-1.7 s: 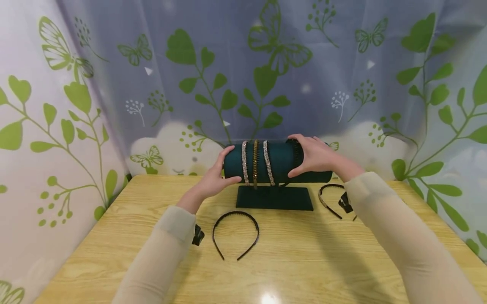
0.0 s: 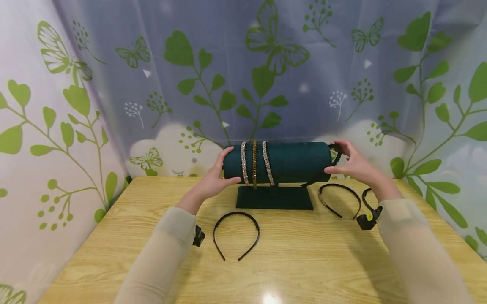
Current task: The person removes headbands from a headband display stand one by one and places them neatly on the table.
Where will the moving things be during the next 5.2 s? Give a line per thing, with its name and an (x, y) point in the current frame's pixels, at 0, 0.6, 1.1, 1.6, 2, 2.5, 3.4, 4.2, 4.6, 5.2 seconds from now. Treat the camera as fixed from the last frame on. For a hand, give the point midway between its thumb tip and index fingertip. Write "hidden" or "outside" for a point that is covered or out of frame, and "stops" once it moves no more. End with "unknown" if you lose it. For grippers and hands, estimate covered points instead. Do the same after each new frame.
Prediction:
black toothed headband: (332, 162) (346, 180) (335, 200) (310, 223) (303, 232) (294, 235) (296, 237) (299, 238) stops
right hand: (326, 154) (350, 172) (335, 193) (303, 210) (287, 219) (274, 224) (272, 232) (282, 222) (307, 220) (306, 225)

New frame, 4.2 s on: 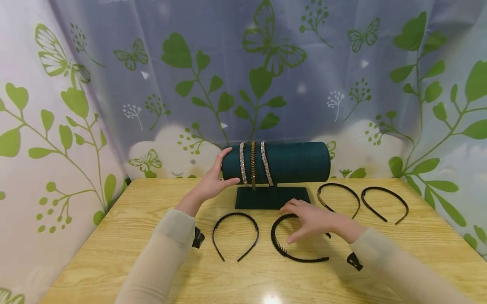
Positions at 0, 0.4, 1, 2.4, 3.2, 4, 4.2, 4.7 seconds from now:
black toothed headband: (298, 238) (298, 238) (298, 240) (293, 239) (289, 236) stops
right hand: (281, 223) (306, 220) (305, 225) (314, 239) (307, 229) (270, 153) (265, 151) (260, 156)

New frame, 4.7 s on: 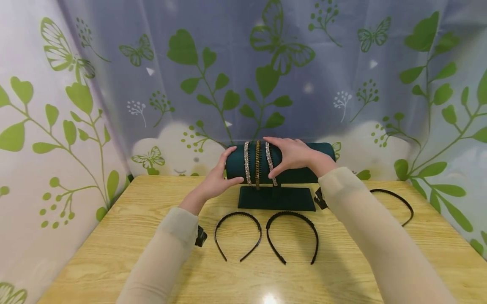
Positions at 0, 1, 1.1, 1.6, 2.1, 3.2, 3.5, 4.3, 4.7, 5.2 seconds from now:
silver rhinestone headband: (270, 162) (291, 161) (294, 161) (313, 162) (323, 161) (329, 161) (334, 162) (344, 186) (368, 213) (365, 237)
right hand: (265, 156) (282, 155) (285, 155) (303, 154) (313, 153) (316, 156) (323, 156) (343, 179) (357, 199) (344, 218)

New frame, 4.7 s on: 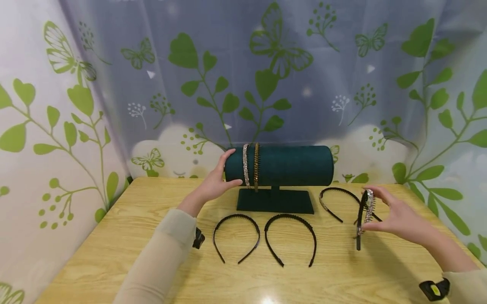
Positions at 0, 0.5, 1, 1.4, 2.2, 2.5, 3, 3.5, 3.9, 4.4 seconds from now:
silver rhinestone headband: (365, 215) (363, 239) (359, 244) (356, 247) (358, 250) (358, 250) (353, 249) (347, 245) (338, 244) (338, 244)
right hand: (355, 201) (342, 221) (335, 232) (331, 234) (347, 227) (370, 239) (368, 249) (362, 248) (353, 224) (301, 167)

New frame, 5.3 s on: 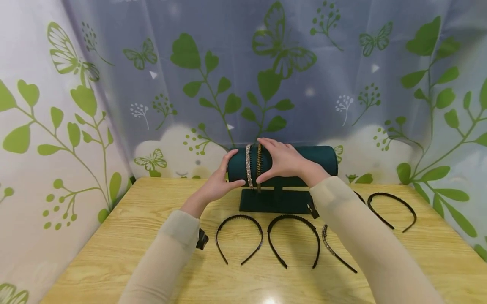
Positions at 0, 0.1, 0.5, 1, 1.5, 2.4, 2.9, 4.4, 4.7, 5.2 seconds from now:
gold beaded headband: (259, 165) (259, 165) (260, 165) (273, 163) (301, 163) (304, 163) (300, 165) (336, 167) (342, 169) (361, 181)
right hand: (257, 159) (256, 159) (255, 161) (266, 160) (291, 159) (291, 161) (293, 161) (328, 159) (337, 162) (358, 171)

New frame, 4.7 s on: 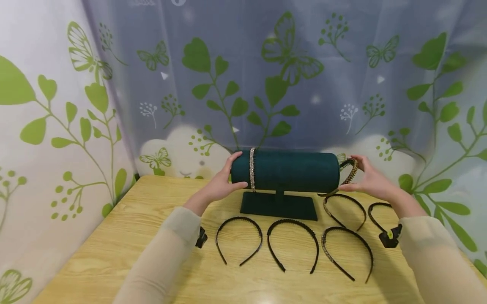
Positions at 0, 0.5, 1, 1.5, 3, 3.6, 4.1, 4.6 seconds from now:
gold beaded headband: (344, 176) (363, 188) (404, 221) (421, 251) (424, 277) (424, 277) (418, 275) (410, 272)
right hand: (340, 169) (360, 178) (391, 206) (395, 229) (404, 242) (416, 253) unknown

